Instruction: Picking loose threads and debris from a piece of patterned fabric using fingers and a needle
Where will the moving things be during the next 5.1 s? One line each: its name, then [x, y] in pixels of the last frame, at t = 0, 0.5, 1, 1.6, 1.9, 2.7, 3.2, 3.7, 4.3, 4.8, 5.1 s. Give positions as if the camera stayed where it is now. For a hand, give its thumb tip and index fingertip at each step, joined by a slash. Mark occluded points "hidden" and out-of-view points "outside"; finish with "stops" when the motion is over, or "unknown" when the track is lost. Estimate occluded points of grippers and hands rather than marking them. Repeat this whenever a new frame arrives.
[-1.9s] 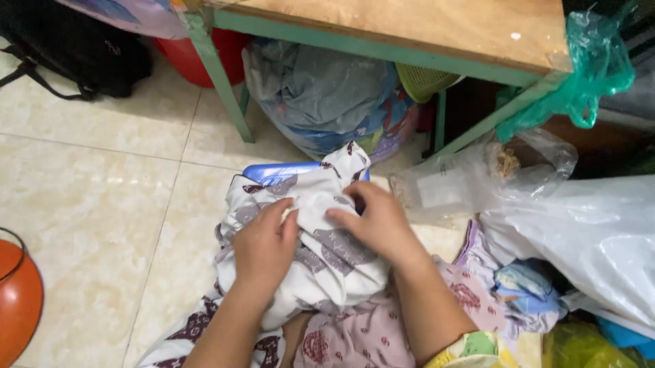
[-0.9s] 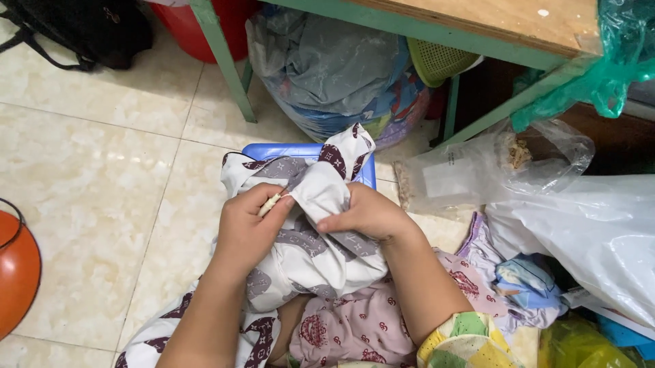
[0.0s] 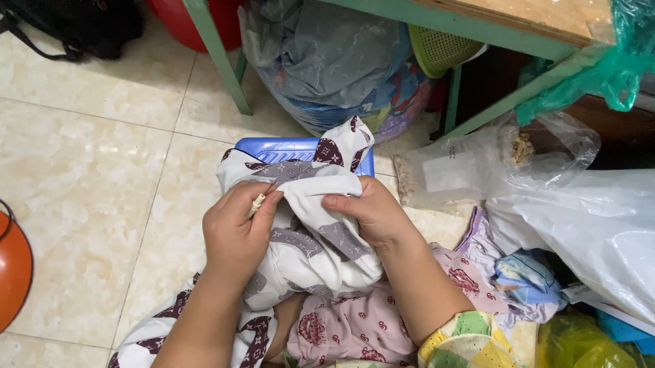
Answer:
white garment with maroon monogram pattern: [297, 225] [302, 210] [302, 207] [302, 204] [299, 214] [301, 203] [300, 203] [302, 200] [298, 217] [306, 211] [310, 212]
cream-handled seam ripper needle: [259, 201] [286, 223] [307, 217] [305, 216] [276, 236] [301, 216] [300, 216] [300, 212] [268, 229] [294, 225] [301, 211]
left hand: [275, 187]/[276, 188] [291, 227]/[293, 211] [303, 228]/[304, 211] [303, 225]/[303, 209] [275, 240]/[273, 228] [299, 225]/[300, 208] [298, 225]/[299, 209] [297, 221]/[298, 205] [270, 233]/[267, 218] [292, 232]/[292, 215] [296, 220]/[301, 203]
right hand: [326, 204]/[325, 193] [351, 188]/[339, 184] [348, 200]/[342, 203] [344, 199]/[336, 200] [345, 199]/[334, 196] [353, 194]/[333, 189] [351, 193]/[333, 188] [349, 194]/[332, 192] [324, 216]/[316, 202] [364, 193]/[350, 173] [346, 195]/[336, 183]

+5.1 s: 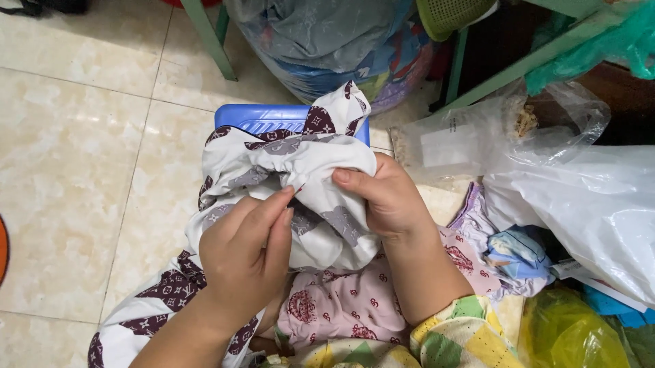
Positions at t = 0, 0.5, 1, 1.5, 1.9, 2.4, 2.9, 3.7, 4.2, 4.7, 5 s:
left hand: [286, 209]/[291, 190] [292, 209]/[298, 189] [291, 207]/[297, 189] [284, 213]/[287, 194] [255, 222]/[257, 201] [292, 214]/[297, 196] [293, 212]/[297, 193] [280, 224]/[286, 204] [290, 212]/[296, 192] [262, 240]/[271, 227] [287, 212]/[293, 192]
right hand: [341, 180]/[331, 166] [336, 183]/[325, 170] [337, 184]/[326, 171] [330, 188]/[318, 177] [327, 201]/[316, 183] [336, 190]/[323, 173] [336, 187]/[324, 171] [332, 190]/[323, 175] [337, 186]/[326, 172] stops

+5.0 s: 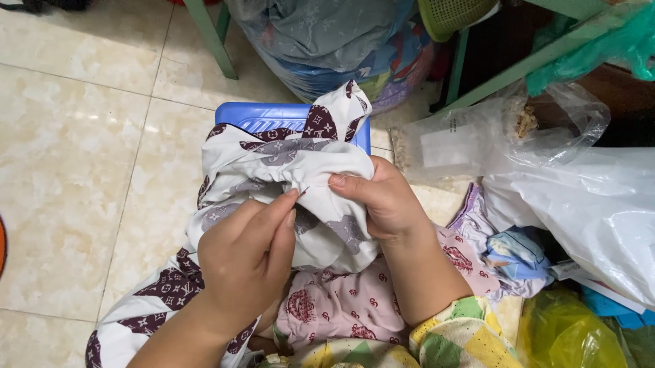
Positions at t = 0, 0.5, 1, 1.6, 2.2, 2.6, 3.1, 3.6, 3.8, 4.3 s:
white garment with maroon monogram pattern: [303, 202] [301, 201] [289, 199] [303, 200] [305, 198] [306, 197] [297, 196] [304, 196] [291, 196] [302, 198]
cream-handled seam ripper needle: [297, 200] [295, 198] [244, 197] [296, 197] [299, 195] [299, 193] [286, 200] [298, 190] stops
left hand: [287, 211]/[294, 192] [287, 211]/[292, 191] [250, 208]/[249, 181] [288, 209]/[295, 188] [290, 205]/[297, 184] [291, 204]/[297, 183] [278, 206]/[284, 189] [289, 202]/[294, 182] [264, 223]/[269, 207] [287, 206]/[292, 185]
right hand: [339, 186]/[326, 171] [332, 193]/[323, 179] [335, 176]/[324, 166] stops

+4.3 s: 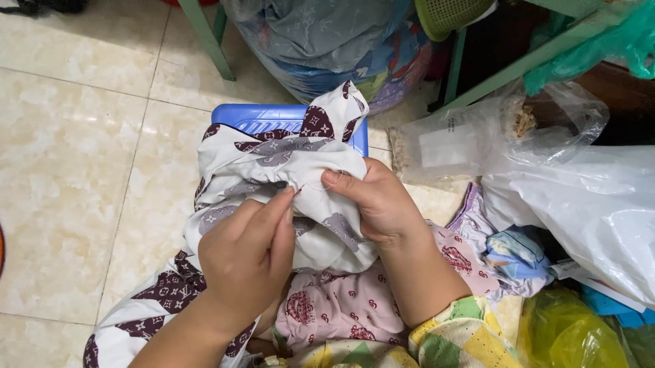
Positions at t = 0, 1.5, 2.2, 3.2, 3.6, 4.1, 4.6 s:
cream-handled seam ripper needle: [293, 197] [269, 202] [289, 206] [294, 198] [297, 195] [293, 193] [291, 197]
left hand: [285, 210]/[289, 189] [264, 213]/[266, 190] [282, 215]/[286, 196] [278, 210]/[280, 192] [285, 207]/[293, 189] stops

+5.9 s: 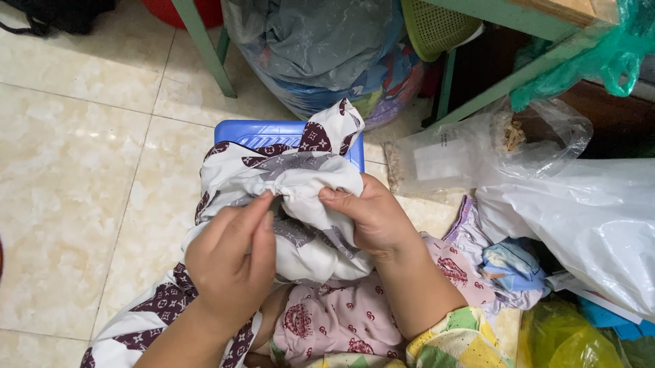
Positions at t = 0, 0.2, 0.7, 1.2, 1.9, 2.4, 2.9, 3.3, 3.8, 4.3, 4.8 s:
white garment with maroon monogram pattern: [287, 213] [286, 214] [298, 212] [295, 212] [283, 220] [283, 221] [285, 220] [298, 217] [301, 216] [300, 212] [290, 209]
cream-handled seam ripper needle: [271, 203] [271, 205] [290, 210] [286, 204] [220, 205] [210, 186] [218, 209] [283, 221] [293, 214] [292, 208] [276, 211]
left hand: [264, 214]/[267, 192] [265, 214]/[268, 196] [283, 220]/[287, 201] [280, 216]/[283, 195] [242, 198]/[232, 167] [229, 178]/[236, 180] [232, 189]/[229, 172] [285, 226]/[286, 208] [289, 221]/[289, 205] [286, 219]/[288, 200] [273, 217]/[271, 200]
right hand: [327, 198]/[318, 186] [331, 193]/[319, 181] [335, 193]/[321, 179] [332, 197]/[320, 184] [307, 227]/[301, 210] [311, 223]/[305, 205] [324, 198]/[319, 182] [334, 192]/[325, 182] [332, 193]/[322, 191] [325, 194]/[315, 198] [324, 184]/[318, 178]

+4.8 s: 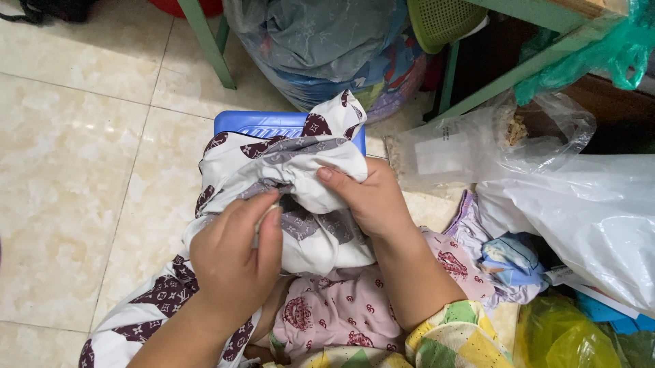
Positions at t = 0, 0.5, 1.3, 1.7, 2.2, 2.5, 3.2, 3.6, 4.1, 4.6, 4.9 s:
white garment with maroon monogram pattern: [291, 202] [304, 204] [302, 204] [290, 204] [287, 210] [285, 209] [292, 204] stops
cream-handled seam ripper needle: [276, 203] [295, 207] [293, 200] [227, 204] [242, 186] [213, 185] [275, 210] [284, 204] stops
left hand: [273, 210]/[272, 192] [292, 213]/[292, 195] [289, 206]/[293, 187] [233, 183]/[236, 168] [259, 195]/[267, 190] [241, 185]/[243, 189] [276, 214]/[277, 195] [280, 212]/[282, 194] stops
right hand: [325, 177]/[319, 172] [335, 176]/[323, 165] [327, 176]/[321, 171] [319, 179]/[316, 176] [315, 193]/[314, 183] [307, 214]/[306, 189] [328, 185]/[317, 169] [328, 187]/[319, 171] [326, 188]/[316, 172] stops

